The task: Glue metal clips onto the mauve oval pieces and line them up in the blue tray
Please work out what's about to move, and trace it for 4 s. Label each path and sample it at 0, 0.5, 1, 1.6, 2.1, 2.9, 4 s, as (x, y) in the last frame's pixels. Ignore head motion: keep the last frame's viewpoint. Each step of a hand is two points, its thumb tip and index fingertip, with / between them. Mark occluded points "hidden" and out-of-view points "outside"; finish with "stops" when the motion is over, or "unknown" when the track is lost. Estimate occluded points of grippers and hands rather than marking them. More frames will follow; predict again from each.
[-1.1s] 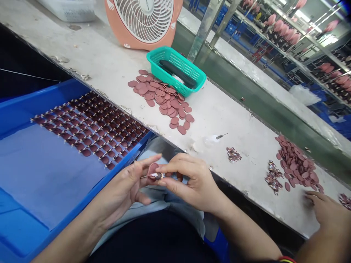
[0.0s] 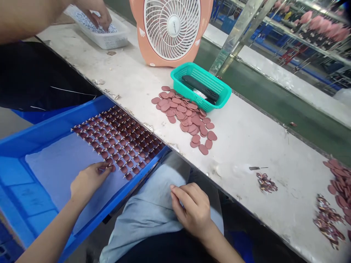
translucent glue bottle with needle tip: (237, 170) (237, 170) (238, 172) (232, 183) (228, 201) (278, 262) hidden
mauve oval piece with metal clip: (110, 168) (115, 168) (119, 169) stops
mauve oval piece: hidden hidden hidden (200, 183) (186, 189) (192, 206) (190, 203)
left hand: (116, 166)/(112, 167) (147, 154)/(146, 139) (189, 165)/(200, 149) (200, 179)/(196, 175) (190, 183)/(187, 178) (196, 209)/(195, 195) (194, 204)/(193, 192)
right hand: (175, 193)/(170, 189) (231, 185)/(269, 177) (222, 172)/(230, 163) (207, 189)/(214, 179) (215, 206)/(223, 185) outside/(257, 228) unknown

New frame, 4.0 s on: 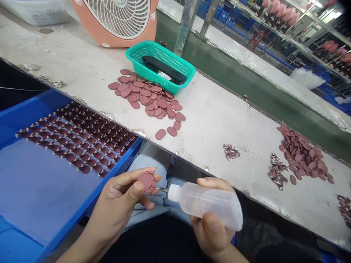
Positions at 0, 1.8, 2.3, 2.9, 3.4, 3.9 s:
mauve oval piece: (146, 182) hidden hidden (148, 170) (150, 200) (152, 197)
small shiny metal clip: hidden hidden hidden (240, 98) (161, 193) (160, 198)

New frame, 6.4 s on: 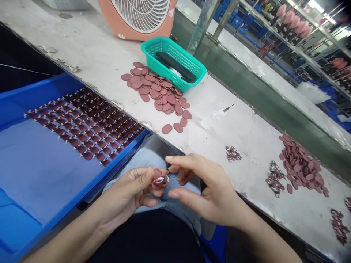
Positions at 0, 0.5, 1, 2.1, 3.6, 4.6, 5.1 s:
translucent glue bottle with needle tip: (217, 114) (217, 114) (217, 114) (217, 114) (181, 159) (212, 202) (209, 200)
mauve oval piece: (158, 178) (153, 181) (154, 160) (77, 165) (96, 155) stops
mauve oval piece: (167, 129) (167, 129) (167, 129) (167, 129) (160, 168) (153, 178) (154, 178)
small shiny metal clip: (162, 180) (159, 179) (149, 167) hidden hidden hidden hidden
left hand: (160, 171)/(163, 179) (156, 169)/(160, 182) (151, 176)/(142, 174) (91, 159)/(86, 164) (163, 176)/(164, 161) (151, 177)/(159, 168) (155, 176)/(160, 168)
right hand: (168, 195)/(165, 163) (163, 187)/(155, 175) (154, 174)/(153, 166) (163, 177)/(158, 174) (162, 165)/(169, 157) (216, 225)/(205, 184) (204, 215)/(200, 184)

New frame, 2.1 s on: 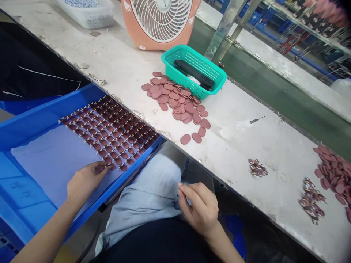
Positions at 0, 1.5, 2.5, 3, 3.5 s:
translucent glue bottle with needle tip: (241, 127) (206, 176) (256, 240) (246, 233) (242, 229)
mauve oval piece: (100, 168) (117, 166) stops
mauve oval piece: (185, 139) (182, 181) (176, 193) stops
left hand: (112, 163)/(107, 167) (186, 192)/(187, 176) (176, 195)/(182, 184) (180, 195)/(183, 183) (180, 195)/(182, 183)
right hand: (183, 190)/(178, 186) (185, 181)/(189, 170) outside/(238, 211) (239, 250)/(228, 206) (240, 246)/(228, 205)

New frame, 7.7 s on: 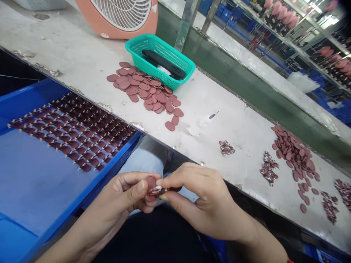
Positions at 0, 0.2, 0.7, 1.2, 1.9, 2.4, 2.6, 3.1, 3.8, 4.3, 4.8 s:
mauve oval piece: (151, 187) (150, 187) (147, 191) (148, 189) (143, 189) (133, 189) (132, 188) (126, 159) (59, 180) (77, 177) (91, 174)
small shiny metal clip: (157, 190) (157, 194) (159, 203) (159, 201) (154, 194) (146, 190) (145, 191) (128, 167) hidden hidden hidden
left hand: (152, 180)/(161, 185) (154, 186)/(161, 188) (160, 190)/(162, 198) (160, 188)/(163, 195) (153, 183)/(159, 189) (139, 181)/(153, 188) (139, 180)/(153, 192) (126, 177)/(119, 173) (82, 176)/(77, 182) (90, 171)/(86, 180) (170, 146)/(175, 135)
right hand: (163, 195)/(158, 190) (163, 200)/(157, 196) (166, 203)/(154, 204) (167, 200)/(155, 199) (160, 197)/(152, 194) (153, 202)/(148, 182) (147, 203)/(143, 187) (134, 173)/(132, 167) (136, 206)/(130, 201) (159, 183)/(153, 177) (193, 133)/(198, 130)

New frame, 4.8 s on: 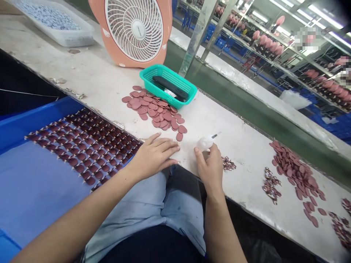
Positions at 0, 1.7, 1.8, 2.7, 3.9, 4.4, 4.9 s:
translucent glue bottle with needle tip: (205, 144) hidden hidden (213, 215) (210, 174) (205, 149) (205, 149)
mauve oval piece: hidden (153, 191) (153, 194) (152, 195) hidden hidden (158, 187)
left hand: (176, 161)/(181, 151) (150, 191)/(161, 182) (152, 195)/(160, 182) (152, 196)/(159, 184) unknown

